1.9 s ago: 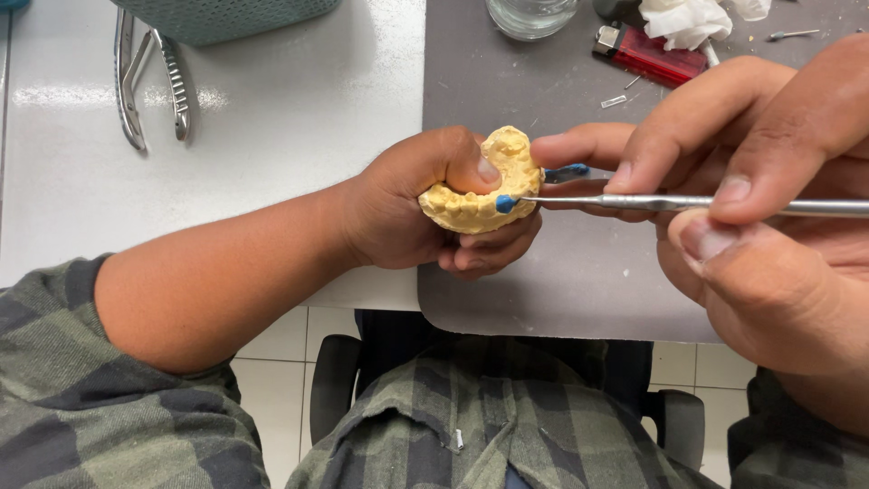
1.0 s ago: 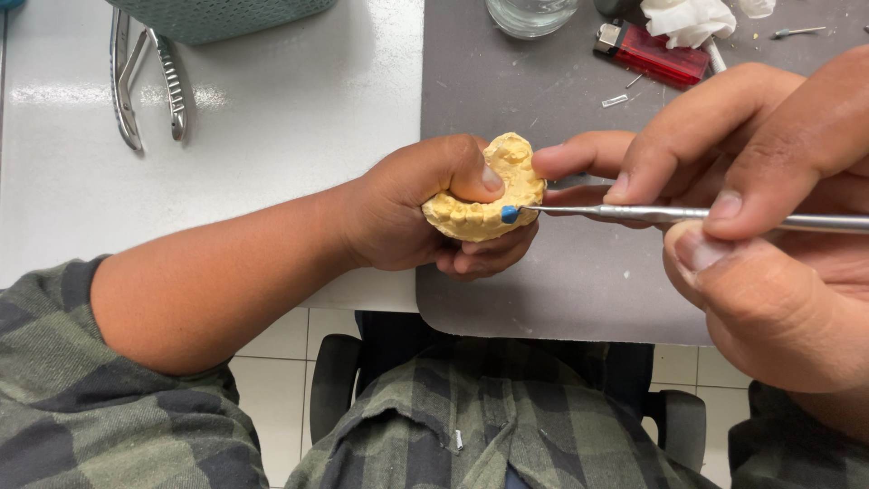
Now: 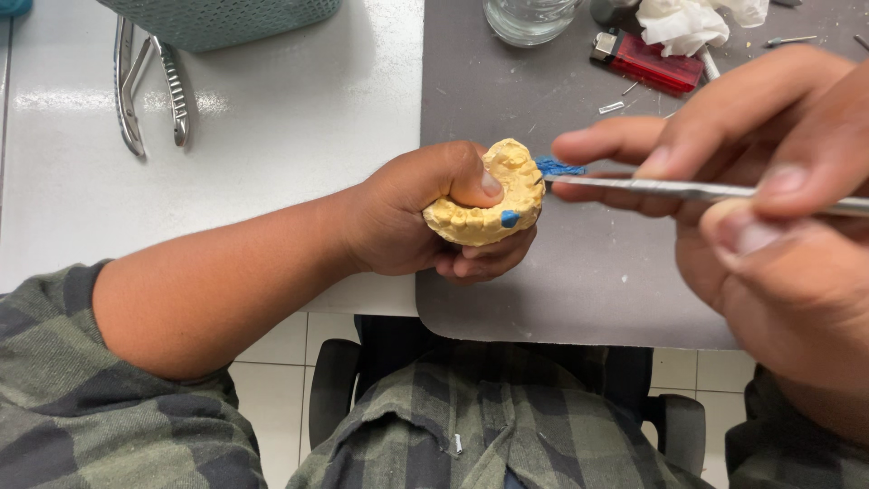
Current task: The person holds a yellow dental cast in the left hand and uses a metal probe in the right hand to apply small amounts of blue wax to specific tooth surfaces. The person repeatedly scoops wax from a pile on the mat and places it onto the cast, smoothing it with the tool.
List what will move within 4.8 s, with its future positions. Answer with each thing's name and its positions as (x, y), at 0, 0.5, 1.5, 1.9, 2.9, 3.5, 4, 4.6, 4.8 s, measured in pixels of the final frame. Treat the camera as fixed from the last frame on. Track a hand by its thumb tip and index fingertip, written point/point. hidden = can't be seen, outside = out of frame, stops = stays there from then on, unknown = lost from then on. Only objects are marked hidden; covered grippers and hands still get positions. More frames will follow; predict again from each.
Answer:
yellow dental cast: (490, 200) (481, 139) (486, 149) (484, 148) (514, 106) (516, 117) (514, 123) (519, 153) (519, 153)
metal dental probe: (720, 194) (718, 98) (702, 90) (693, 82) hidden hidden (750, 135) (726, 200) (726, 201)
left hand: (492, 184)/(478, 246) (468, 130)/(502, 192) (473, 138)/(517, 168) (472, 138)/(515, 168) (506, 103)/(545, 124) (519, 119)/(535, 104) (524, 141)/(534, 93) (528, 169)/(534, 127) (523, 168)/(531, 131)
right hand: (734, 187)/(752, 171) (656, 120)/(665, 125) (638, 111)/(646, 117) (632, 109)/(642, 110) outside outside (726, 146)/(790, 99) (690, 206)/(737, 197) (688, 216)/(735, 192)

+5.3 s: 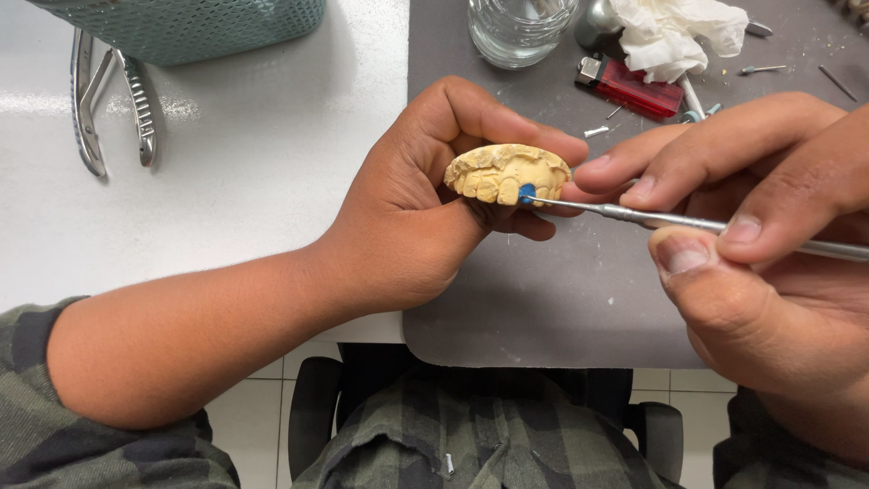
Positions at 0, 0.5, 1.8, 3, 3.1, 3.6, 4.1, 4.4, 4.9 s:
yellow dental cast: (508, 174) (507, 167) (508, 185) (490, 163) (493, 165) (495, 166) (490, 146) (493, 138) (499, 141)
metal dental probe: (720, 228) (734, 177) (720, 234) (697, 110) (696, 110) (695, 106) (738, 55) (767, 21) outside
left hand: (511, 187)/(520, 150) (514, 189)/(525, 137) (516, 197)/(529, 148) (498, 185)/(507, 136) (498, 188)/(510, 140) (507, 185)/(513, 145) (501, 163)/(506, 124) (502, 153)/(506, 118) (514, 163)/(515, 123)
right hand: (680, 232)/(742, 214) (738, 194)/(804, 178) (692, 245)/(753, 223) (620, 132)/(639, 134) (620, 132)/(639, 134) (616, 137)/(637, 129) (710, 4)/(688, 16) outside outside

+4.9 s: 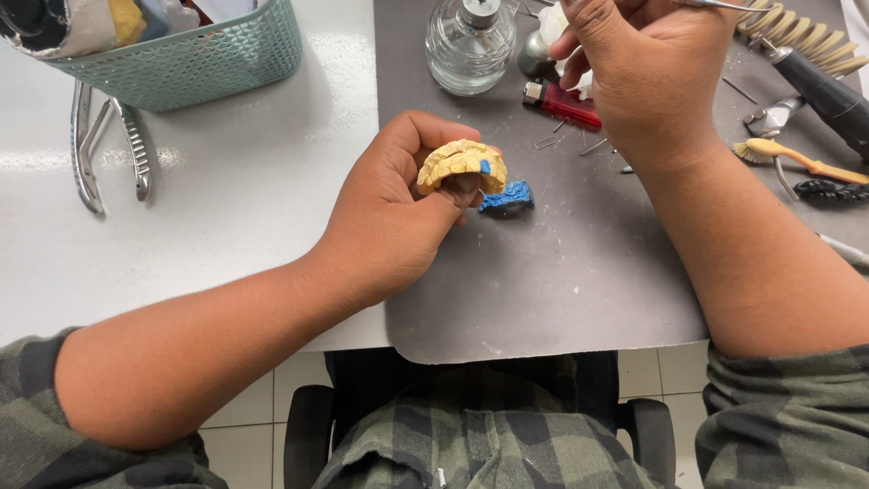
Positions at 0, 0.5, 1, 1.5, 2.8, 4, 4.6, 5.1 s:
yellow dental cast: (462, 163) (469, 172) (474, 191) (470, 190) (466, 180) (465, 186) (464, 168) (464, 143)
metal dental probe: (699, 3) (658, 83) (650, 205) (639, 213) (646, 146) (615, 119) (617, 36) outside
left hand: (476, 181)/(474, 147) (465, 190)/(472, 146) (472, 200)/(473, 172) (467, 199)/(472, 164) (463, 197)/(465, 156) (458, 208)/(470, 164) (471, 181)/(472, 150) (471, 162)/(469, 131)
right hand: outside/(567, 15) (644, 95)/(672, 72) (620, 221)/(669, 198) (608, 220)/(662, 186) (640, 128)/(632, 125) (561, 145)/(582, 134) outside/(593, 2) outside

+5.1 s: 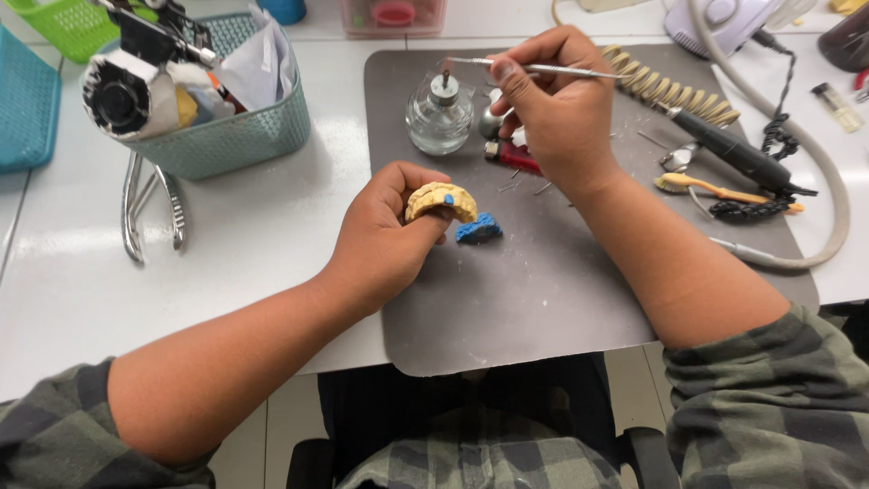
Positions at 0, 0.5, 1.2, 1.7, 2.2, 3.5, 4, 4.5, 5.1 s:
yellow dental cast: (441, 200) (439, 158) (441, 159) (454, 234) (452, 244) (450, 244) (442, 228) (444, 238) (435, 253)
metal dental probe: (540, 68) (554, 48) (551, 101) (607, 213) (583, 231) (587, 237) (606, 154) (559, 167) (534, 178)
left hand: (448, 214)/(445, 190) (446, 168)/(451, 145) (449, 165)/(454, 142) (445, 247)/(466, 208) (440, 256)/(459, 218) (443, 255)/(458, 223) (445, 248)/(446, 217) (450, 249)/(453, 227) (436, 263)/(439, 246)
right hand: (501, 60)/(513, 60) (484, 0)/(490, 7) (538, 99)/(561, 78) (570, 221)/(610, 191) (556, 235)/(592, 204) (558, 239)/(594, 219) (580, 162)/(587, 136) (523, 195)/(538, 187) (507, 198)/(521, 197)

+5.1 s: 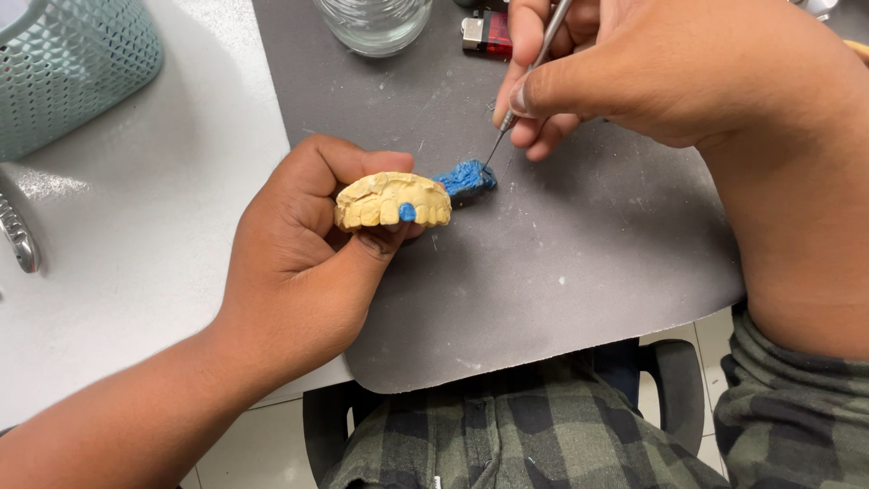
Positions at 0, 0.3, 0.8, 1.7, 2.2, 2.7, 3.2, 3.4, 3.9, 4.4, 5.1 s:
yellow dental cast: (394, 200) (396, 205) (398, 200) (406, 181) (396, 149) (396, 139) (398, 145) (402, 171) (403, 175) stops
metal dental probe: (543, 49) (537, 53) (533, 47) outside outside outside outside (637, 159) (618, 188) (604, 196) (602, 198)
left hand: (397, 213)/(398, 188) (400, 222)/(404, 190) (401, 220)/(409, 184) (406, 201)/(414, 167) (409, 168)/(414, 127) (406, 168)/(418, 116) (409, 171)/(417, 114) (410, 190)/(417, 132) (400, 198)/(409, 145) stops
right hand: (500, 91)/(522, 86) (511, 91)/(528, 81) (520, 73)/(527, 62) outside outside outside (618, 17)/(593, 5) (565, 169)/(587, 134) (550, 180)/(603, 162) (530, 192)/(585, 172) (533, 200)/(574, 183)

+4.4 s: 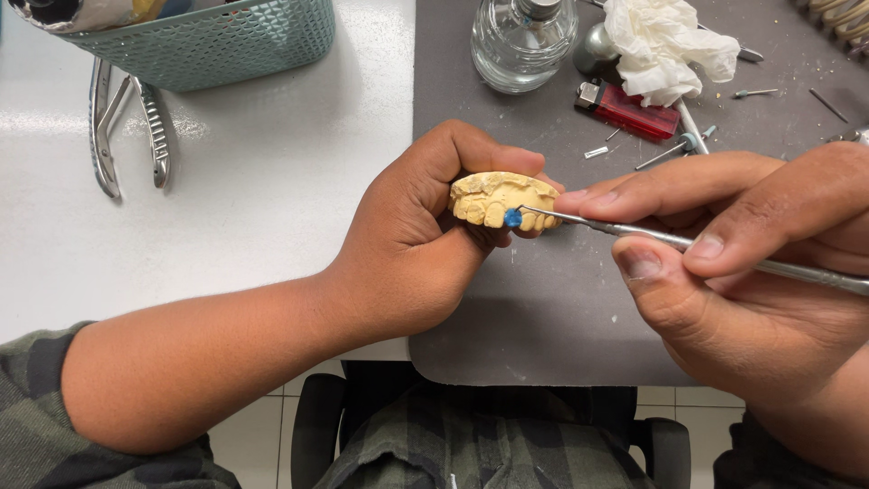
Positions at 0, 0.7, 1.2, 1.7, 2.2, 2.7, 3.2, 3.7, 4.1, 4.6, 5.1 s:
yellow dental cast: (506, 201) (507, 202) (507, 204) (506, 204) (497, 191) (501, 202) (506, 205) (511, 197) (515, 190) (515, 176) (514, 200)
metal dental probe: (706, 250) (705, 251) (706, 249) (706, 253) (741, 117) (705, 137) (708, 128) (725, 136) (743, 144) (773, 157) (723, 263)
left hand: (492, 216)/(527, 177) (493, 219)/(528, 180) (493, 224)/(529, 183) (495, 221)/(526, 183) (502, 213)/(520, 174) (502, 221)/(520, 190) (496, 228)/(525, 195) (508, 214)/(528, 185) (512, 207)/(532, 177) (497, 209)/(538, 154) (518, 216)/(530, 183)
right hand: (634, 236)/(698, 227) (637, 242)/(688, 234) (646, 235)/(704, 229) (650, 246)/(714, 231) (647, 143)/(662, 148) (607, 177)/(636, 170) (617, 178)/(635, 170) (680, 25)/(663, 34) (652, 7)/(636, 14) (712, 158)/(722, 132) (642, 242)/(686, 234)

